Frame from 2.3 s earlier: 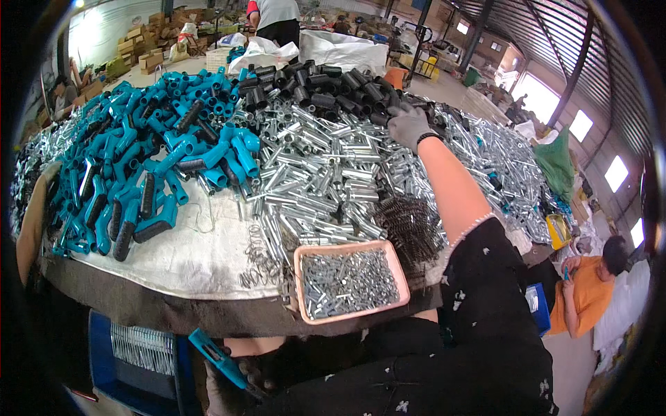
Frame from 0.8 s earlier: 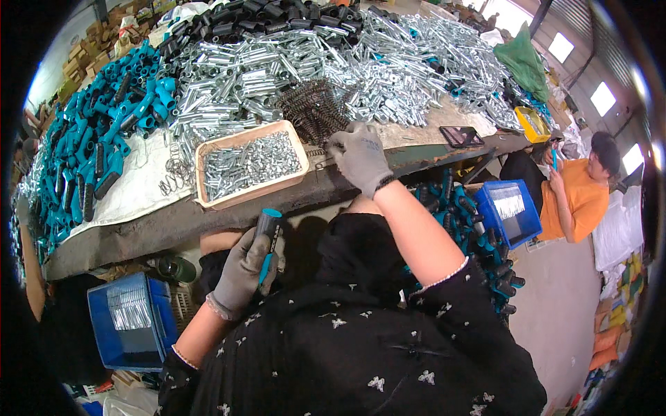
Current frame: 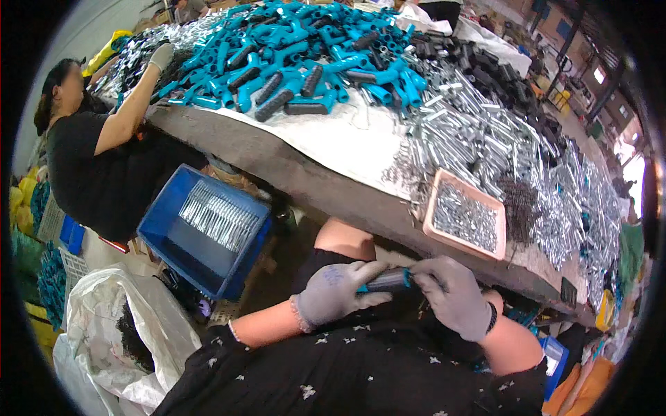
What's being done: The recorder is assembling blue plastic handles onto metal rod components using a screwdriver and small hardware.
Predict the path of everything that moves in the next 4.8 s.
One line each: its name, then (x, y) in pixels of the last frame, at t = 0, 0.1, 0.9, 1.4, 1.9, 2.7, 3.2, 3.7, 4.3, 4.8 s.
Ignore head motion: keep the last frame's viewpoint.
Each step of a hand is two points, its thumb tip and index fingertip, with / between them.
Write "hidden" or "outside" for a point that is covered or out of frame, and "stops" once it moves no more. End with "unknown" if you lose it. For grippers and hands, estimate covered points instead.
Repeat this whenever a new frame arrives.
teal tool barrel with metal tube: (369, 286) (332, 271) (307, 264) (380, 317) (389, 320) (372, 312) (354, 319) (351, 317) (361, 311) (380, 325)
black grip sleeve: (389, 280) (349, 259) (326, 252) (404, 309) (411, 316) (393, 308) (374, 314) (369, 311) (380, 304) (402, 322)
dark coil spring: hidden hidden (351, 235) hidden hidden (422, 301) (402, 309) (394, 302) (404, 296) hidden
teal pistol-grip handle: hidden hidden (427, 165) (482, 290) (498, 332) (496, 281) (502, 145) (577, 139) (573, 251) (484, 304)
thin green string: hidden hidden hidden (435, 251) (423, 280) (464, 298) hidden hidden hidden hidden
left hand: (387, 302)/(387, 267) (351, 280)/(348, 250) (333, 271)/(326, 242) (407, 332)/(405, 295) (410, 337)/(412, 313) (396, 330)/(401, 290) (376, 337)/(383, 296) (373, 336)/(379, 299) (377, 325)/(383, 294) (402, 344)/(407, 307)
right hand: (420, 280)/(417, 269) (378, 246)/(374, 239) (445, 170)/(424, 151) (498, 302)/(483, 262) (489, 340)/(502, 314) (491, 309)/(496, 258) (513, 164)/(537, 152) (580, 140)/(575, 126) (594, 229)/(568, 215) (487, 301)/(482, 274)

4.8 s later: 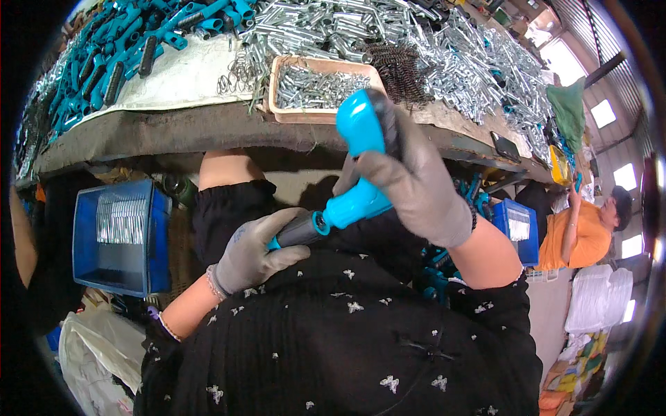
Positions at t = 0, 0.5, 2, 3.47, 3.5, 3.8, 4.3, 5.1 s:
teal tool barrel with metal tube: (275, 243) (271, 246) (278, 236) (235, 247) (241, 241) (246, 261) (227, 249) (263, 205)
black grip sleeve: (299, 231) (299, 240) (302, 229) (216, 200) (224, 193) (227, 212) (206, 219) (213, 195)
teal pistol-grip handle: (366, 166) (389, 223) (371, 230) (183, 131) (194, 122) (188, 137) (157, 175) (151, 199)
thin green string: hidden (307, 146) hidden hidden hidden hidden (475, 161) hidden
left hand: (310, 257)/(299, 212) (300, 261)/(305, 249) (299, 253)/(304, 233) (235, 213)/(243, 219) (241, 207)/(250, 215) (247, 229)/(252, 236) (236, 269)/(249, 252) (266, 209)/(289, 195)
right hand: (360, 157)/(353, 133) (381, 232)/(360, 199) (386, 237)/(342, 215) (340, 65)/(338, 76) (337, 66)/(333, 77) (303, 66)/(309, 73) (538, 196)/(532, 194) (525, 347)/(531, 356)

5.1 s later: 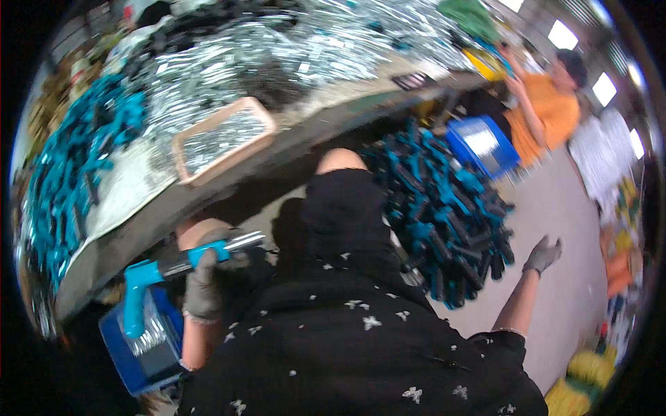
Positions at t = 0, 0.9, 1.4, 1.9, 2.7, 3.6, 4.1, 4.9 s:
teal tool barrel with metal tube: (211, 253) (194, 268) (210, 248) (215, 254) (219, 259) (228, 271) stops
black grip sleeve: (175, 264) (163, 283) (177, 257) (183, 264) (191, 273) (201, 288) stops
teal pistol-grip handle: (137, 288) (136, 305) (144, 275) (149, 281) (161, 293) (173, 313) stops
left hand: (211, 254)/(229, 236) (185, 267)/(200, 251) (201, 243)/(220, 232) (209, 251)/(226, 238) (222, 257)/(233, 243) (235, 265)/(240, 252) stops
right hand: (548, 235)/(560, 239) (308, 82)/(315, 63) (320, 81)/(325, 76) (321, 83)/(326, 77) (272, 241)/(266, 228) (276, 245)/(273, 234) (273, 242)/(277, 240) (272, 241)/(271, 236)

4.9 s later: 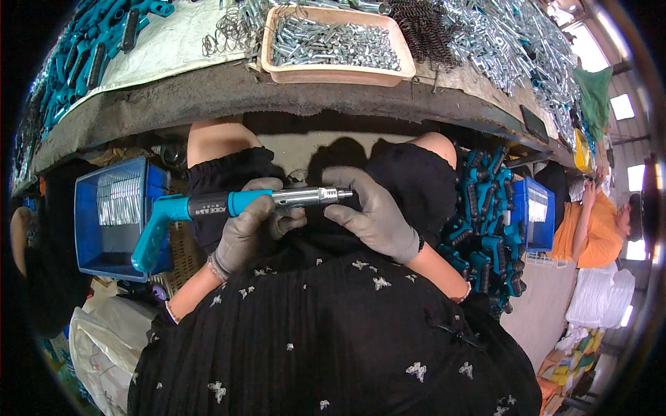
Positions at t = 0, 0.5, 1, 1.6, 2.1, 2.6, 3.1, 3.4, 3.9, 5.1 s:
teal tool barrel with metal tube: (253, 200) (254, 202) (290, 173) (317, 168) (312, 168) hidden hidden hidden hidden hidden
black grip sleeve: (208, 205) (210, 205) (270, 168) (335, 160) (328, 158) hidden hidden hidden hidden hidden
teal pistol-grip handle: (157, 223) (157, 220) (207, 164) (367, 158) (357, 152) hidden hidden hidden hidden hidden
left hand: (265, 199)/(278, 181) (266, 202)/(279, 183) (303, 185)/(307, 164) (285, 140)/(282, 130) (289, 144)/(284, 136) (313, 172)/(312, 172) (304, 165)/(304, 164) (295, 174)/(296, 172) (306, 156)/(307, 152) (337, 185)/(337, 178)
right hand: (330, 199)/(329, 189) (330, 211)/(333, 193) (372, 144)/(353, 156) (358, 147)/(357, 152) (345, 139)/(345, 148) (300, 181)/(302, 173) (290, 172)/(289, 167) (295, 179)/(298, 178) (300, 167)/(302, 166) (302, 158)/(308, 147)

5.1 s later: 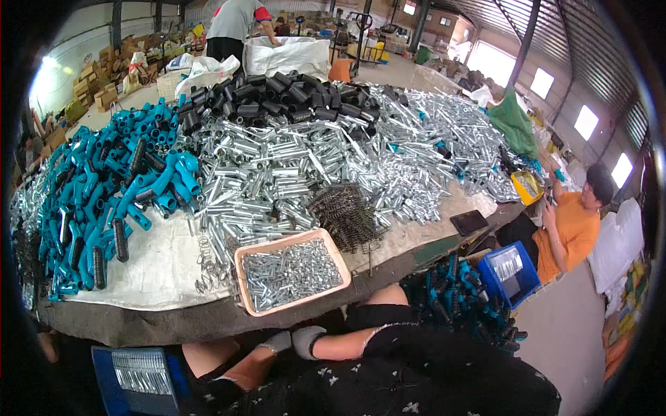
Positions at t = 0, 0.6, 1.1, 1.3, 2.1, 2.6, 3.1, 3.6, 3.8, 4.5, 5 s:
teal tool barrel with metal tube: hidden hidden (301, 369) (321, 374) (481, 334) (478, 331) (493, 340) (495, 339) (502, 336) (499, 350) hidden
black grip sleeve: hidden hidden (326, 363) (352, 372) (495, 333) (489, 329) (505, 338) (501, 337) (515, 331) (511, 344) hidden
teal pistol-grip handle: hidden hidden (368, 354) (394, 368) (521, 331) (511, 324) (528, 333) (515, 335) (532, 324) (533, 334) (479, 359)
left hand: (324, 341)/(322, 334) (311, 356)/(310, 348) (300, 371)/(293, 359) (312, 373)/(311, 355) (271, 361)/(269, 343) (295, 356)/(296, 344) (288, 354)/(289, 343) (298, 349)/(300, 336) (300, 351)/(301, 339) (287, 352)/(289, 342) (296, 353)/(299, 343)
right hand: (287, 329)/(289, 319) (297, 343)/(301, 338) (378, 374)/(376, 360) (398, 379)/(396, 362) (518, 343)/(527, 324) (507, 334)/(516, 321) (526, 343)/(535, 326) (518, 341)/(527, 327) (531, 329)/(535, 320) (534, 341)/(541, 325) (472, 366)/(477, 348)

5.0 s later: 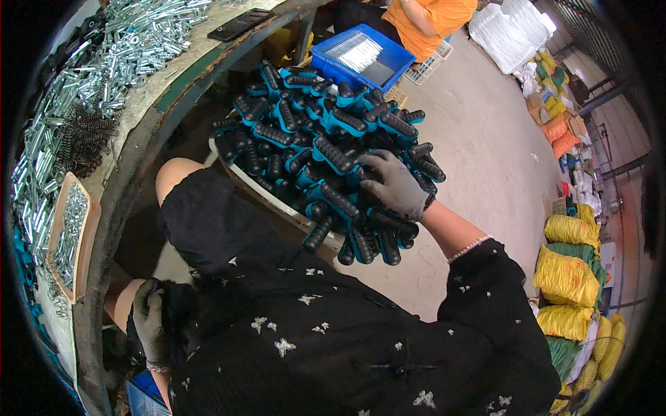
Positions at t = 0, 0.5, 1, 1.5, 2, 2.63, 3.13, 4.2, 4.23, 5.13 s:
silver metal tube: hidden hidden hidden hidden hidden hidden (165, 320) (172, 326) (172, 326) (201, 306)
left hand: (156, 297)/(154, 283) (170, 294)/(166, 279) (167, 310)/(171, 290) (157, 310)/(162, 289) (161, 308)/(163, 290) (163, 310)/(167, 292) (142, 314)/(164, 287) (183, 331)/(169, 310) (184, 332)/(170, 311) (213, 310)/(188, 296)
right hand: (368, 190)/(359, 164) (360, 174)/(354, 147) (197, 41)/(200, 37) (78, 55)/(81, 53) (84, 65)/(84, 54) (47, 146)/(50, 131) (169, 304)/(150, 309) (164, 311)/(160, 309) (164, 311)/(161, 309) (205, 316)/(212, 296)

